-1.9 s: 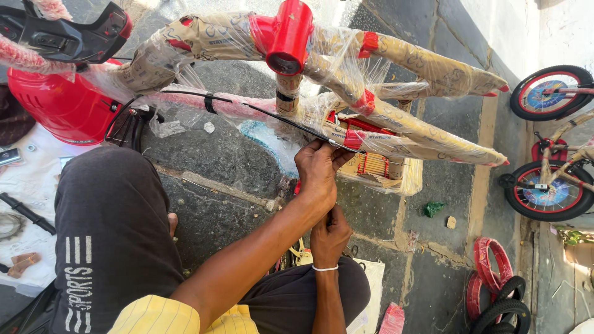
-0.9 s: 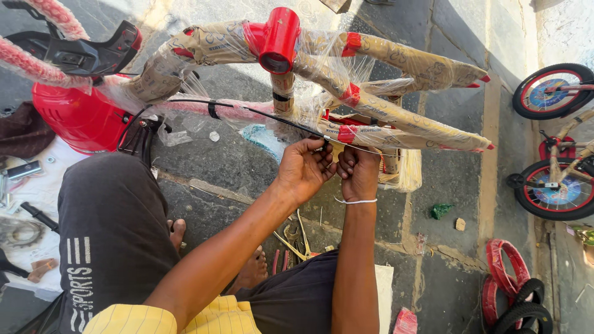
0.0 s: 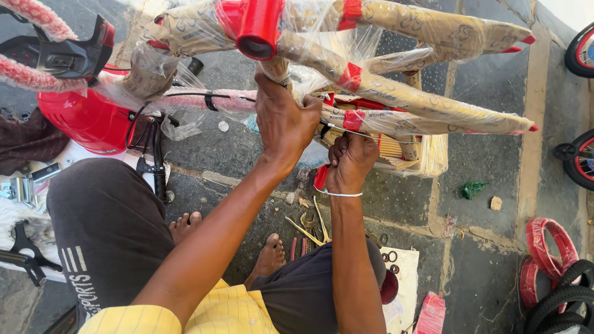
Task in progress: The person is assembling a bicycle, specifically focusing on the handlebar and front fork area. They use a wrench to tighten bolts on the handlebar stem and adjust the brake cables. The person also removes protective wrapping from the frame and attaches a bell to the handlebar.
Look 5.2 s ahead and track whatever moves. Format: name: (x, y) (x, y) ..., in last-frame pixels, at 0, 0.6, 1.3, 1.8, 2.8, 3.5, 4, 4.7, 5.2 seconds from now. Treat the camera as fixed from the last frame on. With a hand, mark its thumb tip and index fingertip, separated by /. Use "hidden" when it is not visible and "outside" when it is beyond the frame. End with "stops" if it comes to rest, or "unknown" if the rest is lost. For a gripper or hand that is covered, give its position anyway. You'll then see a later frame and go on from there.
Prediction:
black plastic mudguard: hidden hidden hidden hidden (156, 286) (191, 218) (258, 254) (247, 244) (295, 245)
black brake caliper with cable: (325, 130) (305, 132) (320, 143) stops
left hand: (306, 96)/(262, 64) (295, 89)/(263, 60) (307, 101)/(262, 70) (300, 100)/(257, 67) (110, 325)/(103, 323) (220, 279)/(228, 265) (150, 240)/(242, 242) (164, 276)/(181, 236) (161, 275)/(188, 222)
right hand: (353, 123)/(350, 140) (349, 128)/(343, 139) (261, 210)/(262, 200) (239, 226)/(241, 212) (298, 242)/(302, 225) outside/(186, 276) (227, 315)/(267, 271) (232, 319)/(248, 284) (352, 305)/(356, 294)

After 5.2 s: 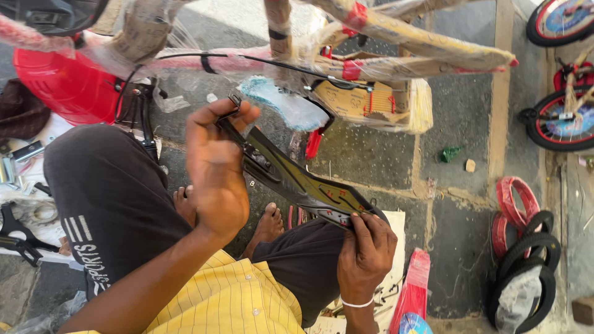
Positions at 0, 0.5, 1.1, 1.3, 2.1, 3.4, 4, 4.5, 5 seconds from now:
black plastic mudguard: (297, 181) (311, 178) (543, 190) (544, 180) (486, 107) (456, 108) (461, 102) (462, 107) (444, 116)
left hand: (216, 142)/(227, 118) (272, 117)/(265, 106) (300, 112)/(321, 79) (296, 107)/(322, 77) (298, 113)/(321, 78) (302, 101)/(308, 92) (305, 111)/(306, 96) (306, 109)/(314, 80) (296, 107)/(300, 98)
right hand: (349, 227)/(353, 215) (397, 209)/(400, 203) outside/(591, 208) outside/(584, 177) (532, 84)/(543, 84) (494, 83)/(496, 80) (501, 80)/(506, 79) (507, 86)/(510, 84) (483, 95)/(482, 93)

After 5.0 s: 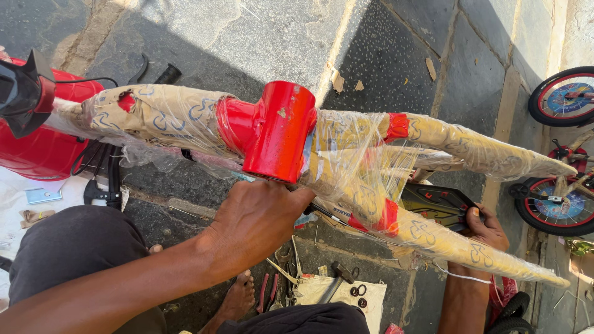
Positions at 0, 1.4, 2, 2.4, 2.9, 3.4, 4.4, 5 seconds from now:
black plastic mudguard: (434, 206) (410, 196) (415, 190) (406, 203) (389, 226) stops
left hand: (278, 211)/(285, 204) (307, 230)/(327, 183) (315, 223)/(326, 175) (323, 210)/(336, 184) (307, 176)/(317, 172) (305, 171)/(311, 175) (321, 176)/(310, 192) (319, 176)/(304, 183)
right hand: (477, 207)/(477, 202) (433, 207)/(432, 203) (439, 207)/(436, 199) (457, 280)/(453, 277) (338, 215)/(334, 204) (345, 223)/(356, 215) (339, 210)/(328, 198) (328, 211)/(318, 203)

